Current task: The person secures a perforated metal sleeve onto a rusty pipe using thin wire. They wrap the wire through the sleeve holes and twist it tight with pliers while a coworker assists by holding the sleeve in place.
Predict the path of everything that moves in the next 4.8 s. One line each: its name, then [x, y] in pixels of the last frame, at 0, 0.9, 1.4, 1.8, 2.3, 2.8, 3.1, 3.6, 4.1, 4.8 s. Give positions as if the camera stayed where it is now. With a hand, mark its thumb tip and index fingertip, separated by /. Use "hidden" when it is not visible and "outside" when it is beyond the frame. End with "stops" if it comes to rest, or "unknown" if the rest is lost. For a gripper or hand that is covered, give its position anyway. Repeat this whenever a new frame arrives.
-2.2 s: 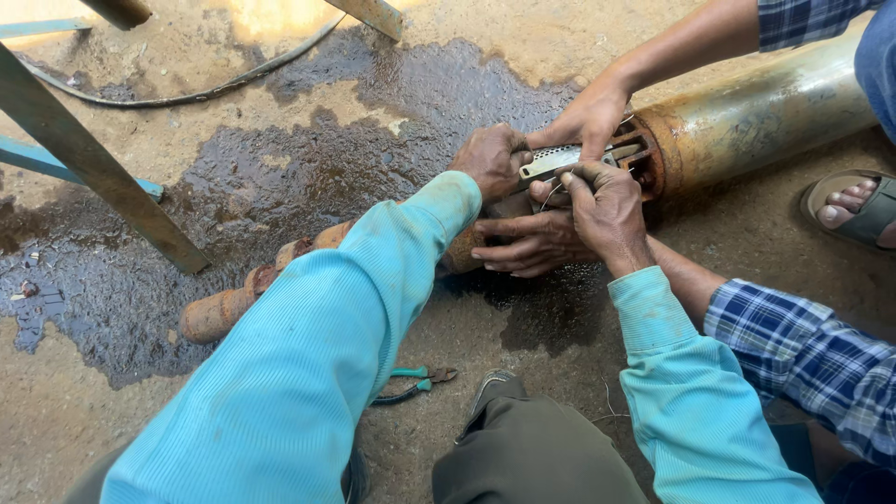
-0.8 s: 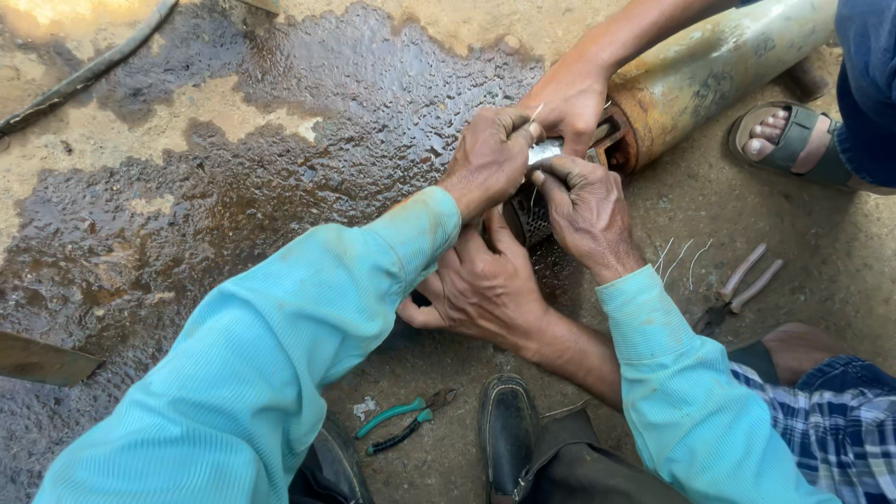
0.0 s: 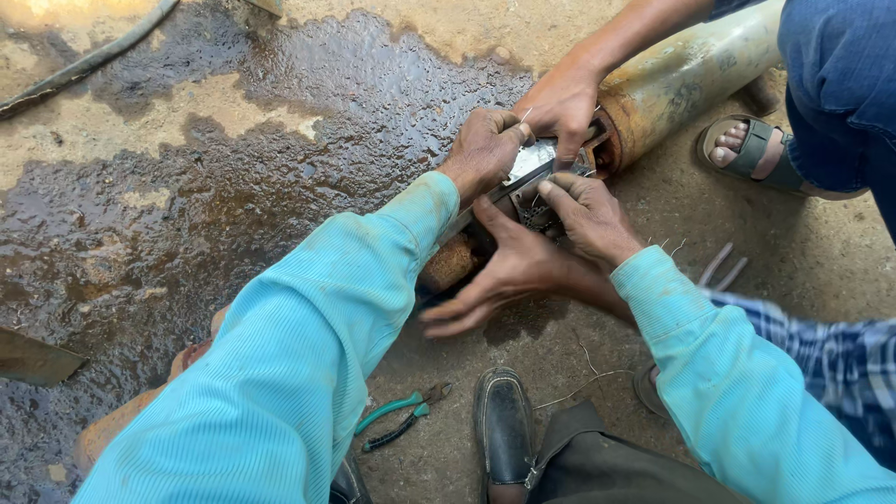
perforated metal sleeve: [535, 171] [535, 161] [539, 150] [533, 150] [534, 164] [549, 169] [568, 157] [577, 128] [525, 152] [492, 175]
thin tie wire: [535, 182] [534, 169] [531, 186] [529, 200] [526, 218] [534, 220] [526, 206] hidden hidden [496, 170]
left hand: [525, 129]/[528, 142] [521, 185]/[535, 155] [522, 172]/[525, 156] [514, 176]/[525, 143] [520, 179]/[525, 148] [528, 182]/[537, 161] [538, 112]/[525, 139] [517, 97]/[536, 139] [562, 184]/[556, 200] [575, 216]/[556, 207]
right hand: [545, 188]/[536, 193] [558, 171]/[555, 204] [564, 165]/[546, 194] [552, 147]/[535, 174] [549, 197]/[542, 230] [546, 220]/[538, 246] [554, 193]/[539, 223] [541, 146]/[524, 166] [523, 146]/[527, 168] [482, 146]/[495, 151]

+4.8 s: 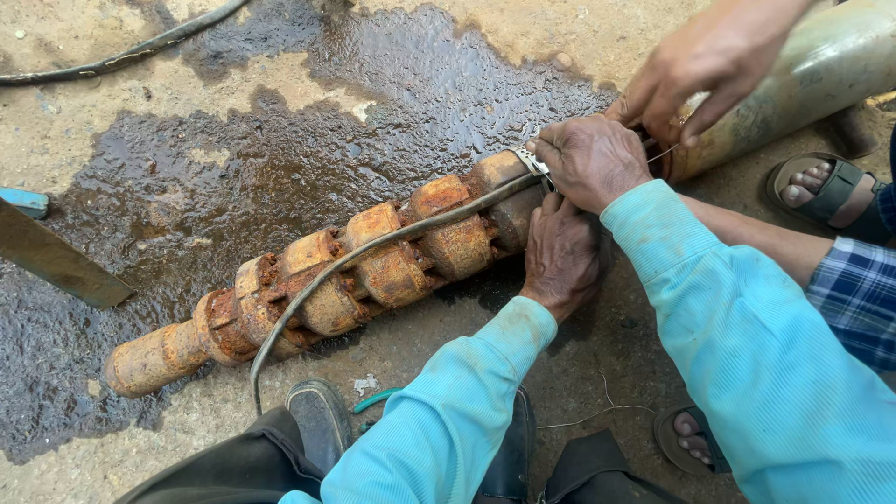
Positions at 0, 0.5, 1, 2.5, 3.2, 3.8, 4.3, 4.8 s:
perforated metal sleeve: [532, 158] [537, 154] [548, 151] [603, 155] stops
thin tie wire: [543, 171] [541, 171] [557, 170] [554, 183] [552, 181] [553, 184] [566, 202] [566, 197]
left hand: [617, 225]/[598, 215] [612, 231]/[602, 208] [607, 248]/[601, 224] [556, 166]/[569, 151] [541, 164]/[535, 165] [533, 167]/[534, 167] [540, 178]/[540, 180] [546, 173]/[539, 176]
right hand: [533, 145]/[545, 153] [548, 175]/[561, 151] [559, 198]/[558, 168] [564, 212]/[564, 195] [584, 183]/[581, 180] [570, 185]/[561, 188] [601, 189]/[586, 216] [601, 190]/[594, 220]

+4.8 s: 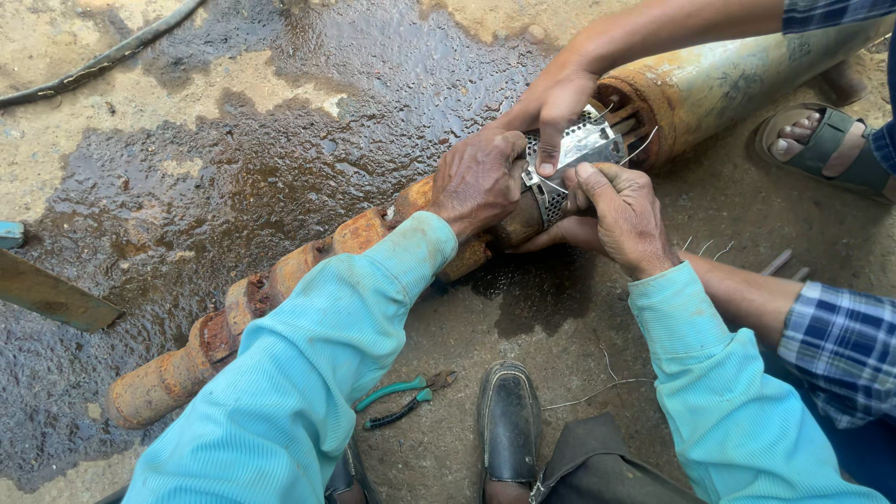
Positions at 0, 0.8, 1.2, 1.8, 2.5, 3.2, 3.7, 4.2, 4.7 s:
thin tie wire: [546, 182] [536, 172] [551, 169] [556, 176] [563, 184] [550, 181] [552, 185] [552, 184] [564, 184]
flat grey pump cable: hidden hidden hidden hidden [397, 245] [428, 268] [383, 200] [399, 254] [421, 237]
left hand: [523, 159]/[516, 163] [518, 150]/[510, 153] [512, 154]/[493, 131] [521, 158]/[499, 145] [417, 251]/[390, 236] [434, 262]/[416, 298] [400, 197]/[397, 206] [413, 262]/[416, 248] [432, 253]/[427, 234]
right hand: [582, 173]/[578, 204] [573, 172]/[562, 191] [593, 177]/[576, 180] [587, 181]/[573, 175] [589, 191]/[580, 190] [572, 185]/[567, 189] [579, 187]/[574, 167] [581, 182]/[582, 184] [591, 185]/[602, 174]

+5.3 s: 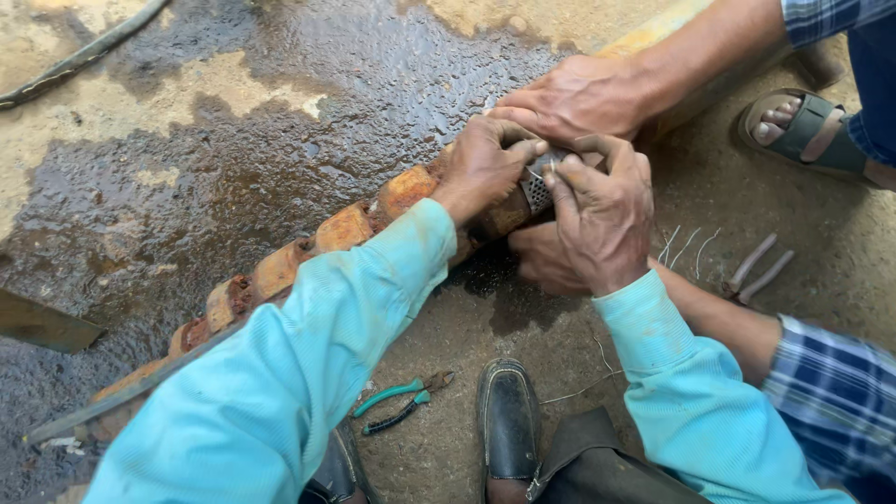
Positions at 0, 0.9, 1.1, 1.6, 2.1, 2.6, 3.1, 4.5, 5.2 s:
thin tie wire: [546, 165] [555, 136] [553, 126] [529, 119] [524, 120] [582, 132] [560, 158] [576, 153] [588, 150]
left hand: [541, 149]/[540, 149] [540, 157]/[547, 139] [548, 153]/[562, 131] [523, 112]/[524, 120] [515, 80]/[513, 82] [565, 145]/[568, 134] [544, 154]/[554, 146] [549, 164]/[533, 153] [538, 159]/[520, 156]
right hand: [556, 177]/[562, 168] [555, 138]/[564, 121] [562, 131]/[571, 120] [543, 141]/[554, 142] [576, 137]/[565, 148] [563, 148]/[568, 147] [553, 168]/[558, 160] [578, 145]/[571, 160] [626, 123]/[590, 138]

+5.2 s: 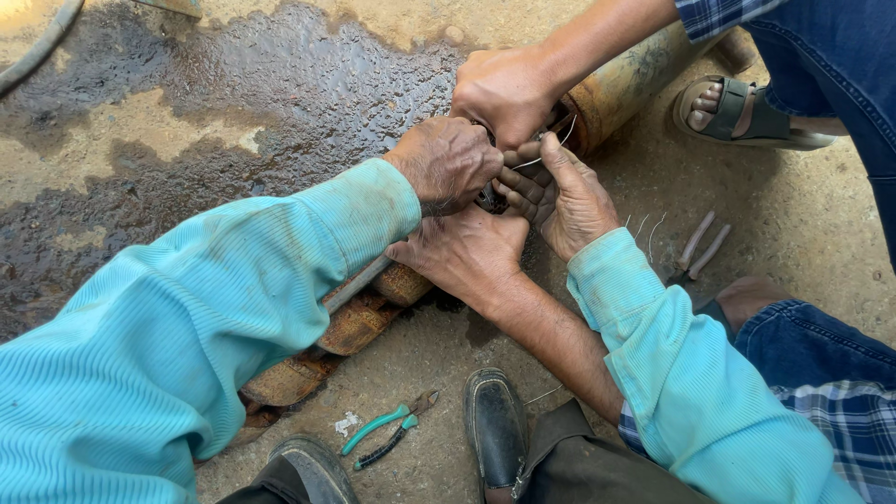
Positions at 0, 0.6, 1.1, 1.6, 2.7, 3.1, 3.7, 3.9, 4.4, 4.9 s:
thin tie wire: [524, 164] [493, 204] [485, 206] [474, 209] [481, 187] [483, 180] [503, 227] [496, 214] [494, 209] [491, 203]
left hand: [478, 176]/[459, 176] [482, 190]/[460, 187] [485, 220]/[481, 198] [542, 211]/[534, 174] [471, 188]/[446, 184] [517, 226]/[509, 234] [483, 199]/[468, 197] [488, 201]/[464, 195] [494, 203]/[488, 206] [484, 195]/[488, 165]
right hand: [555, 138]/[523, 153] [505, 196]/[509, 203] [500, 210]/[507, 196] [492, 156]/[472, 148] [515, 198]/[515, 178] [509, 183]/[502, 171] [502, 226]/[509, 210] [500, 230]/[508, 202] [477, 160]/[476, 153] [492, 239]/[498, 198]

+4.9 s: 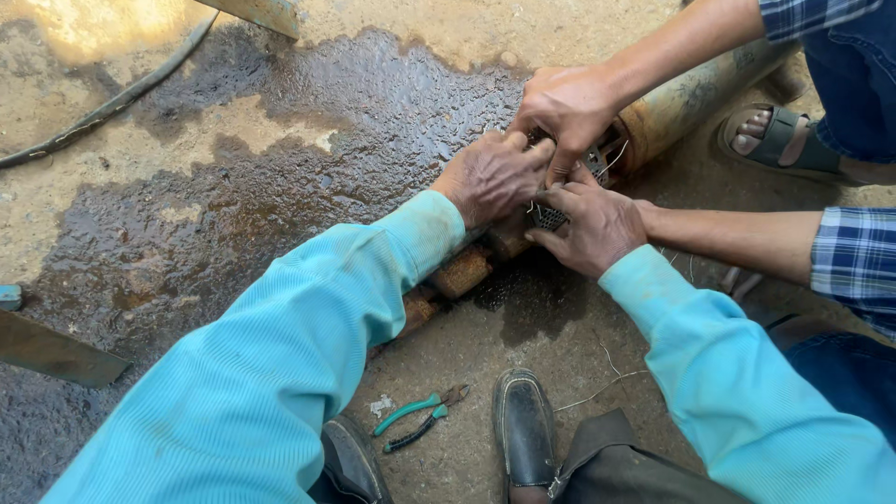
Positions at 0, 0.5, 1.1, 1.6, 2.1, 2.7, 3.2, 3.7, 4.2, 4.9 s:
thin tie wire: [533, 204] [530, 192] [512, 194] [506, 191] [519, 136] hidden hidden hidden hidden hidden
thin tie wire: [613, 158] [613, 158] [593, 152] [588, 158] [584, 147] [585, 146] [586, 148] [585, 145] [592, 140] [592, 132]
left hand: [527, 198]/[533, 170] [518, 216]/[505, 221] [534, 155]/[518, 153] [502, 161]/[507, 148] [525, 135]/[526, 124] [536, 128]/[537, 118] [532, 158]/[535, 119] [534, 162]/[535, 119] [536, 156]/[537, 119] [536, 159]/[537, 137]
right hand: [532, 238]/[540, 199] [533, 175]/[543, 176] [602, 164]/[613, 150] [602, 146]/[613, 145] [596, 142]/[605, 141] [596, 140]/[606, 140] [603, 140]/[618, 129] [602, 136]/[611, 132] [607, 124]/[603, 126] [605, 122]/[605, 116]

